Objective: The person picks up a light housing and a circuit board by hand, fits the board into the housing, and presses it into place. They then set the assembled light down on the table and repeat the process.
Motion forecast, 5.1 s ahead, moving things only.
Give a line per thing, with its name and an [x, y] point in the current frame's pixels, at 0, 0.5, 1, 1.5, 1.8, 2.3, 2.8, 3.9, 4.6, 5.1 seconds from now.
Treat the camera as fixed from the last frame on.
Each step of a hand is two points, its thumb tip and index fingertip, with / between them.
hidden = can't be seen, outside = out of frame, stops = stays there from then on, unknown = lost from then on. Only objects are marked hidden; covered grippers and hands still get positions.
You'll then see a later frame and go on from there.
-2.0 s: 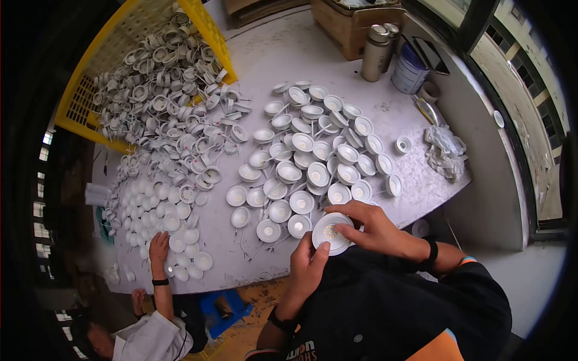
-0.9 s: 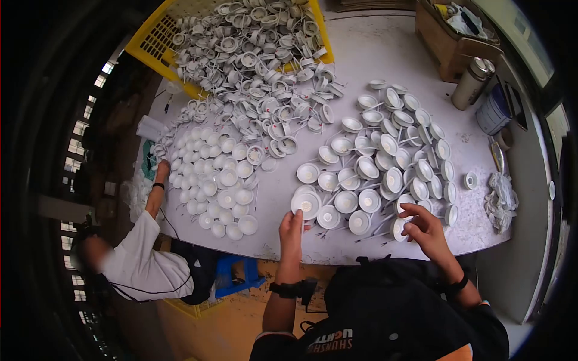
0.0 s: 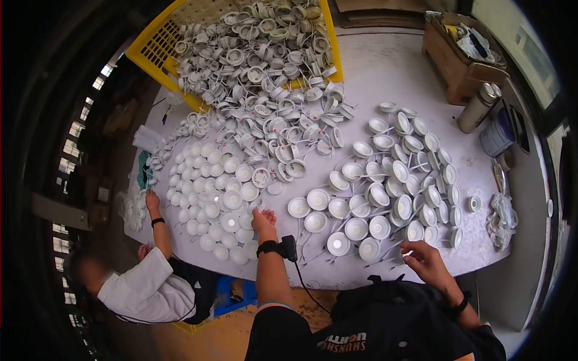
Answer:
white round light housing: hidden [328, 253] [423, 273] [426, 273] [431, 261] [424, 256] [420, 252] [431, 273] [429, 273] [425, 265]
white reflector cup: hidden hidden hidden hidden [502, 211] [482, 204] [481, 202] [439, 274] [434, 274] [428, 266]
left hand: [253, 206]/[264, 209] [312, 250]/[310, 251] [411, 285]/[402, 262] [411, 284]/[406, 272] [410, 273]/[406, 265] [412, 268]/[407, 264] [407, 261]/[403, 259] [417, 278]/[413, 270] [416, 276]/[411, 270] [411, 271]/[406, 262]
right hand: [406, 258]/[403, 245] [410, 263]/[405, 248] [420, 268]/[412, 257] [416, 278]/[416, 265] [421, 268]/[425, 243] [472, 207]/[483, 195] [477, 204]/[482, 198] [430, 270]/[427, 253] [431, 269]/[425, 250] [426, 264]/[421, 245]

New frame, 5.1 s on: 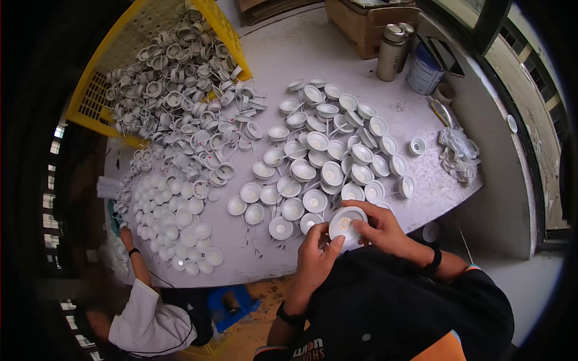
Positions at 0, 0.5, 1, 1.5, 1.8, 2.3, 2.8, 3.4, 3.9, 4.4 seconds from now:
white round light housing: [348, 227] [252, 196] [268, 187] stops
white round light housing: hidden hidden hidden [216, 178] [216, 178] [218, 182] [204, 170] [336, 225] [351, 218] [342, 216]
white reflector cup: [348, 227] [251, 196] [267, 187] stops
left hand: [339, 236]/[334, 228] [251, 201]/[248, 203] [263, 184]/[257, 190] [198, 182]/[191, 183] [209, 187]/[210, 194] [219, 177]/[210, 184] [192, 165]/[203, 171] [328, 237]/[329, 231] [344, 228]/[344, 227] [335, 226]/[337, 222]
right hand: [352, 225]/[341, 207] [349, 218]/[342, 206] [348, 216]/[343, 205] [351, 208]/[347, 196] [351, 212]/[348, 200] [348, 210]/[344, 199] [344, 208]/[340, 201] [335, 221]/[330, 209] [345, 229]/[342, 206] [414, 154]/[423, 136]

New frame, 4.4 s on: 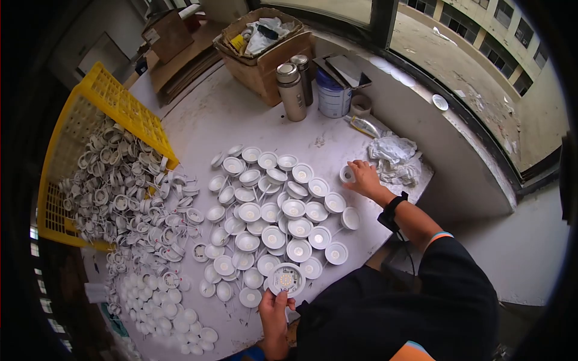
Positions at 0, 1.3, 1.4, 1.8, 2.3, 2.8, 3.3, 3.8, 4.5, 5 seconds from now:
white round light housing: [286, 281] [289, 294] [290, 295] [291, 296] [269, 271] [226, 218] [213, 216] stops
white round light housing: hidden hidden hidden hidden hidden hidden hidden [177, 230] [275, 296] [283, 301]
white reflector cup: [348, 174] [288, 295] [289, 296] [290, 297] [267, 272] [225, 218] hidden hidden hidden hidden
left hand: [283, 291]/[285, 285] [283, 305]/[285, 295] [284, 304]/[285, 295] [285, 305]/[284, 295] [265, 280]/[266, 278] [220, 219]/[221, 229] [186, 228]/[186, 233] [159, 243]/[165, 238] [234, 311]/[223, 297] [285, 315]/[280, 303]
right hand: [347, 183]/[350, 162] [291, 295]/[277, 278] [291, 296]/[276, 280] [295, 293]/[278, 281] [288, 276]/[279, 260] outside [257, 294]/[240, 287] [266, 280]/[258, 275] [259, 299]/[258, 293] [274, 303]/[270, 292]

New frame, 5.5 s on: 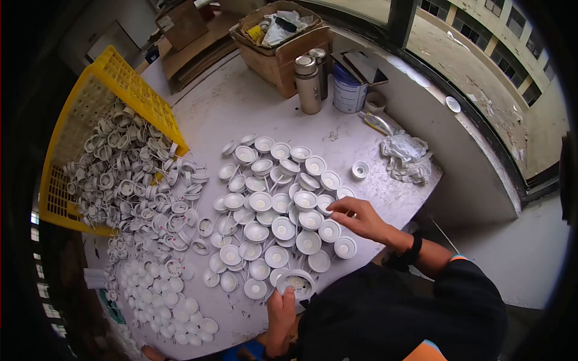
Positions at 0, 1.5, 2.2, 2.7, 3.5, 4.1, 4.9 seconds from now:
white round light housing: [295, 285] [289, 280] [297, 289] [292, 290] [265, 256] stops
white round light housing: hidden hidden hidden hidden hidden [199, 246] [275, 275]
white reflector cup: [359, 170] [291, 279] [297, 288] [293, 289] [265, 256] stops
left hand: [288, 289]/[290, 285] [277, 290]/[290, 280] [291, 289]/[287, 285] [283, 288]/[281, 285] [260, 259]/[257, 261] [198, 247]/[193, 239] [265, 286]/[259, 276]
right hand: [333, 219]/[329, 208] [303, 297]/[279, 264] [303, 285]/[288, 271] [295, 285]/[287, 272] [305, 263]/[297, 252] [299, 259]/[293, 249] [272, 288]/[262, 274]

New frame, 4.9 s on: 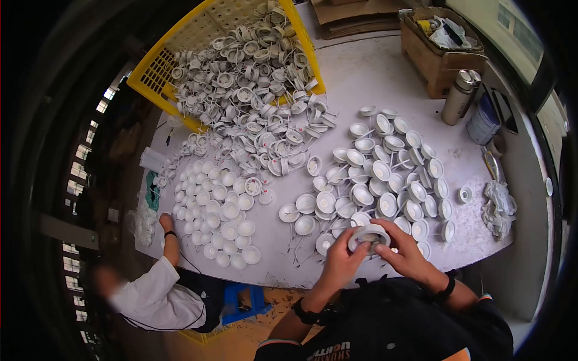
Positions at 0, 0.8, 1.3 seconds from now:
white round light housing: [368, 240] [384, 246] [376, 253]
left hand: [367, 244]/[363, 233] [394, 263]/[391, 253] [388, 258]/[389, 254]
right hand: [378, 248]/[375, 230] [393, 255]/[398, 236] [463, 201]/[473, 188]

